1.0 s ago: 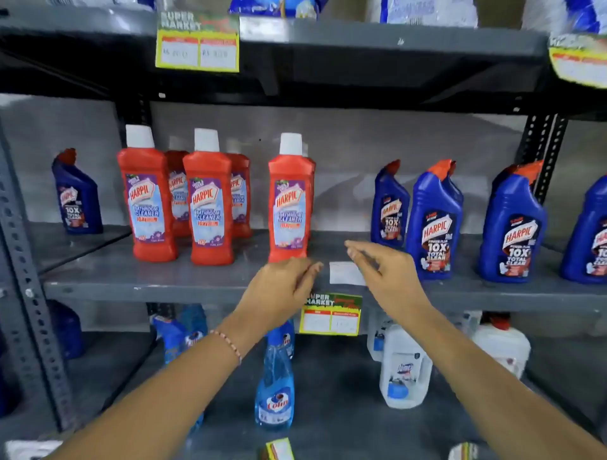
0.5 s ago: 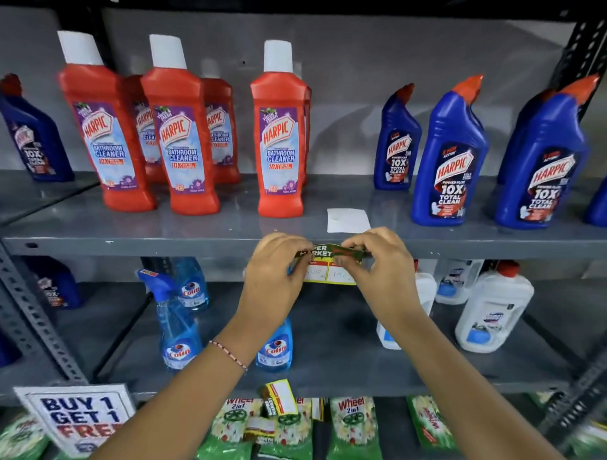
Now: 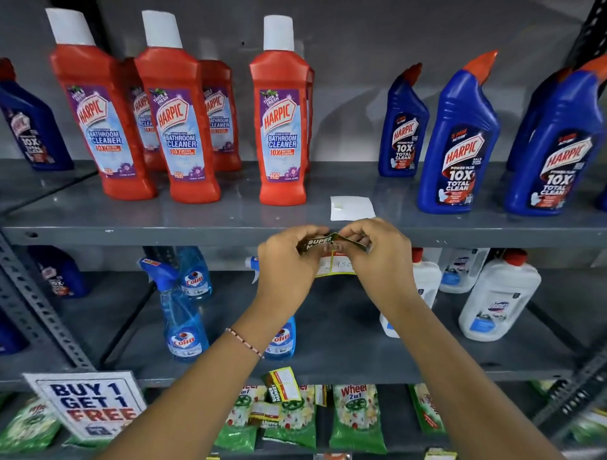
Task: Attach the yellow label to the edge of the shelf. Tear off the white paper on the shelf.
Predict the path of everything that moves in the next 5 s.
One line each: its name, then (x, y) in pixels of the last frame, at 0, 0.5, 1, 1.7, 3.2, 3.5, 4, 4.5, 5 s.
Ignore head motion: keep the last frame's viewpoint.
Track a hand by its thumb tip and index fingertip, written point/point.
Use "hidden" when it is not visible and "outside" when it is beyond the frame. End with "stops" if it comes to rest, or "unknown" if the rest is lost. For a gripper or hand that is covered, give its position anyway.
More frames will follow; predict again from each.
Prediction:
yellow supermarket price label: (332, 256) (279, 274) (202, 256) (203, 253) (192, 257) stops
yellow price label with white paper back: (352, 209) (352, 209) (352, 209) (347, 209) (349, 210) (346, 206) (440, 211) (506, 251) (507, 260)
left hand: (319, 244)/(325, 228) (262, 264)/(256, 253) (183, 239)/(172, 233) (197, 240)/(208, 228) (336, 258)/(321, 210) (337, 255)/(324, 207) (336, 244)/(333, 217) (529, 239)/(521, 240) (530, 243)/(535, 239)
right hand: (343, 244)/(341, 236) (294, 259)/(289, 251) (209, 238)/(207, 231) (324, 206)/(319, 194) (355, 224)/(357, 209) (354, 215)/(353, 169) (461, 219)/(473, 205) (583, 265)/(558, 257) (568, 243)/(579, 231)

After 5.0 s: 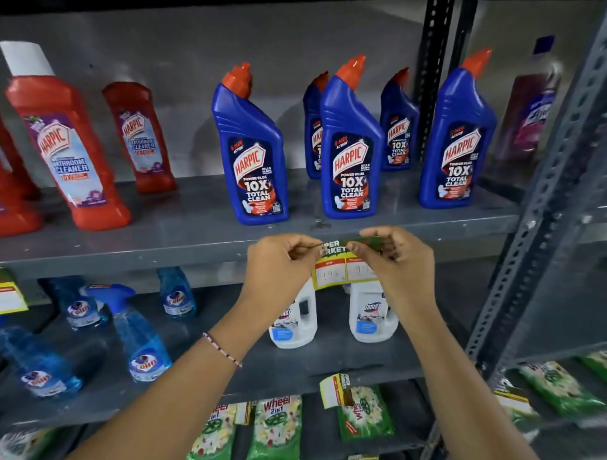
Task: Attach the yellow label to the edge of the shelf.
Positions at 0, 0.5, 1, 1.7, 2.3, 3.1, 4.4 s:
yellow price label with white paper back: (345, 263) (337, 257) (334, 244) hidden hidden hidden hidden
yellow supermarket price label: (336, 390) (336, 390) (336, 390) (344, 400) stops
yellow supermarket price label: (153, 413) (153, 413) (153, 413) (153, 413) (153, 413) (153, 413) (114, 435)
left hand: (320, 248)/(323, 244) (317, 240)/(306, 248) (331, 368)/(329, 362) (335, 385)/(335, 386) (334, 390)/(333, 398) (192, 430)/(194, 426) (106, 423)/(101, 424)
right hand: (352, 245)/(362, 232) (353, 238)/(366, 233) (365, 360)/(368, 358) (352, 402)/(354, 400) (349, 386)/(354, 385) (264, 397)/(263, 390) (122, 418)/(131, 420)

